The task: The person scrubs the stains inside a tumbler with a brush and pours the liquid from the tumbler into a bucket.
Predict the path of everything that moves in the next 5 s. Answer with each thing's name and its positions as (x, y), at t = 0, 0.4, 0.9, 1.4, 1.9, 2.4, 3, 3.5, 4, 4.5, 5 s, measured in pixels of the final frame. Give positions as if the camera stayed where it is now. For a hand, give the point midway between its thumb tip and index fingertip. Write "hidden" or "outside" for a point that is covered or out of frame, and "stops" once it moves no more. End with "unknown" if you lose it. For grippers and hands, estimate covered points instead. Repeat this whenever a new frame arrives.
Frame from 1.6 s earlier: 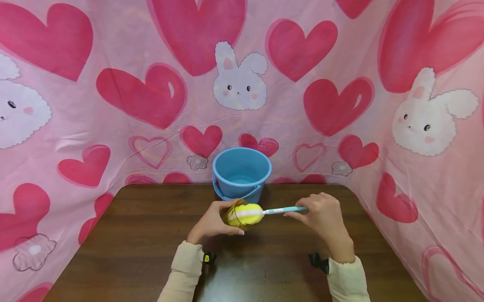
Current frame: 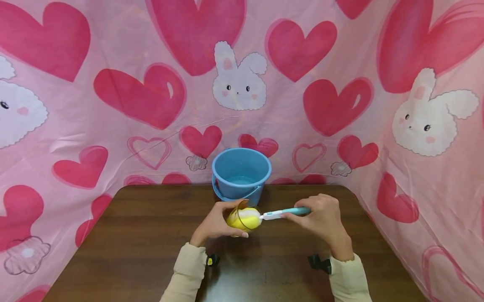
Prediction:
right hand: (291, 215) (292, 209) (293, 206) (288, 211) (293, 215) (293, 211) (294, 208) (289, 213) (298, 207) (287, 211) (292, 208)

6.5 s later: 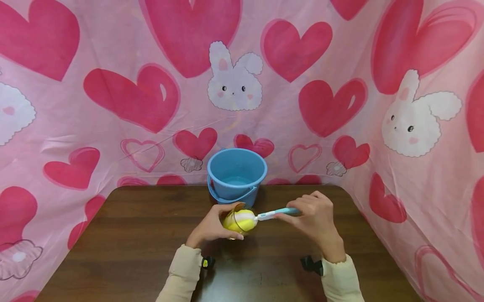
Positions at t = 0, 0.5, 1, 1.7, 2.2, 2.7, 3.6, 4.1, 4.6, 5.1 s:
yellow sponge brush with teal handle: (266, 216) (274, 209) (266, 217) (273, 213) (266, 216) (273, 215) (267, 215) (269, 215) stops
right hand: (282, 215) (293, 208) (281, 216) (292, 210) (282, 214) (293, 213) (284, 212) (286, 212) (296, 211) (289, 211)

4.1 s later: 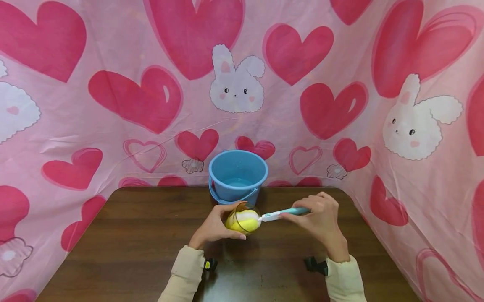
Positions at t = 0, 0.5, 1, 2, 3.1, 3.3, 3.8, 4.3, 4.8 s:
yellow sponge brush with teal handle: (270, 216) (276, 215) (273, 216) (275, 212) (285, 209) (289, 207) (299, 212) (294, 219) (292, 226)
left hand: (246, 220) (245, 220) (246, 221) (243, 217) (241, 216) (241, 215) (238, 213) stops
right hand: (287, 213) (297, 212) (290, 213) (296, 209) (307, 209) (310, 210) (326, 223) (317, 234) (312, 247)

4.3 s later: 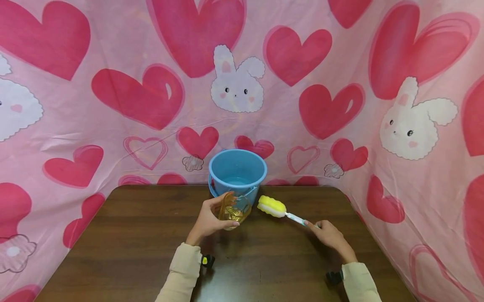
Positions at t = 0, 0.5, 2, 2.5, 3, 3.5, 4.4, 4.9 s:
amber transparent tumbler: (235, 209) (234, 208) (215, 180) (217, 170) (218, 164) (220, 162) (223, 161) (225, 162)
yellow sponge brush with teal handle: (292, 216) (289, 223) (281, 227) stops
left hand: (235, 209) (234, 208) (218, 175) (221, 164) (224, 160) (227, 162) (229, 162) (232, 162)
right hand: (314, 231) (308, 244) (253, 184) stops

